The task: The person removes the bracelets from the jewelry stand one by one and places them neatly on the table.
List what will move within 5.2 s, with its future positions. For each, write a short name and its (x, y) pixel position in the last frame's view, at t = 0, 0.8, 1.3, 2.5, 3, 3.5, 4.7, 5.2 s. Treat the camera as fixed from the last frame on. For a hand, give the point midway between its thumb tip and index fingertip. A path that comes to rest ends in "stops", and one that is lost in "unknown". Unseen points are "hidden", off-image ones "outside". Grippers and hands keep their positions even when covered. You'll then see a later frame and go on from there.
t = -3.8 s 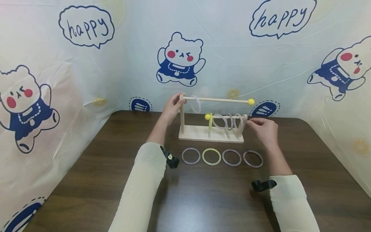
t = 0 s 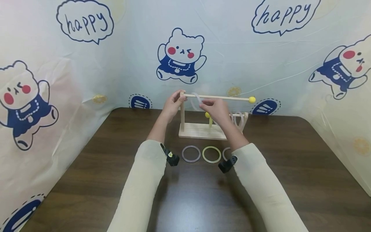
pale lavender bracelet: (196, 102) (196, 101) (201, 98) (207, 99) (213, 99) (217, 99) (228, 100) (232, 99)
right hand: (195, 103) (194, 102) (198, 99) (204, 100) (211, 101) (215, 101) (225, 102) (229, 101)

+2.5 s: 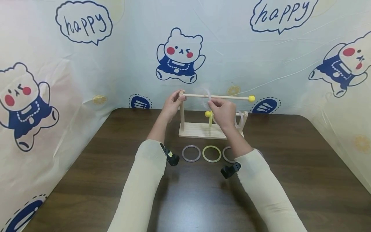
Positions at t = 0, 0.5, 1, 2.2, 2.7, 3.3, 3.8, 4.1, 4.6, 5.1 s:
pale lavender bracelet: (206, 98) (212, 98) (217, 98) (227, 99) (232, 99) (236, 99) (239, 99) (242, 100) (245, 100) (246, 101)
right hand: (204, 100) (210, 101) (214, 100) (225, 101) (228, 100) (235, 101) (239, 102) (242, 102) (246, 103) (247, 103)

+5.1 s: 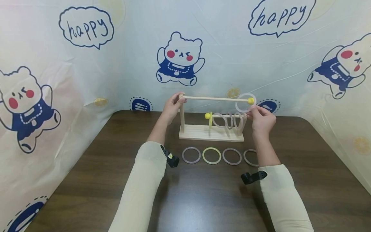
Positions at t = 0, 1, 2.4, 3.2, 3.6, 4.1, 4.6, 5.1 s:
pale lavender bracelet: (246, 102) (248, 104) (249, 113) (255, 120) (258, 125) (261, 132) (266, 138) (271, 145)
right hand: (247, 105) (249, 108) (252, 114) (258, 119) (261, 123) (263, 131) (268, 136) (273, 143)

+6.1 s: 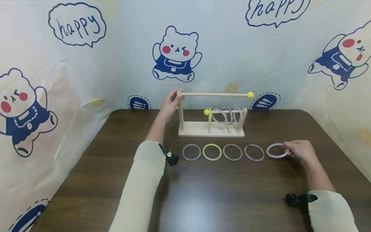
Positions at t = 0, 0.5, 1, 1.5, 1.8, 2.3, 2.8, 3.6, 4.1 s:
right hand: (279, 148) (279, 150) (279, 152) (280, 154) (280, 154) (279, 154) (276, 149) (262, 136) (249, 132)

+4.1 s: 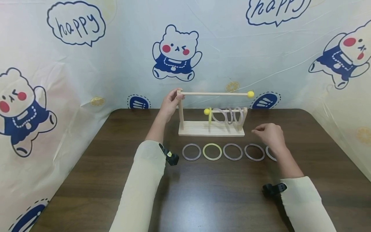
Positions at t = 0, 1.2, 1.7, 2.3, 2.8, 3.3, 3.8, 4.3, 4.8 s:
right hand: (249, 131) (217, 124) (208, 118) (204, 117) stops

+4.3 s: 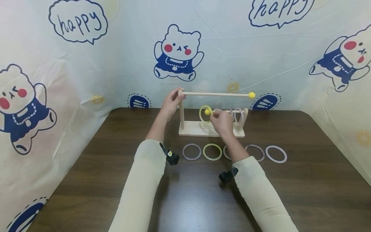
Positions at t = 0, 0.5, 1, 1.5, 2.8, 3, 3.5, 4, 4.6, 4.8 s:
yellow bracelet: (206, 115) (205, 114) (205, 117) (204, 120) (201, 128) (200, 130) (198, 136) (195, 140) (194, 150) (192, 153)
right hand: (206, 115) (206, 115) (207, 116) (206, 118) (203, 125) (202, 127) (199, 133) (198, 137) (197, 146) (196, 148)

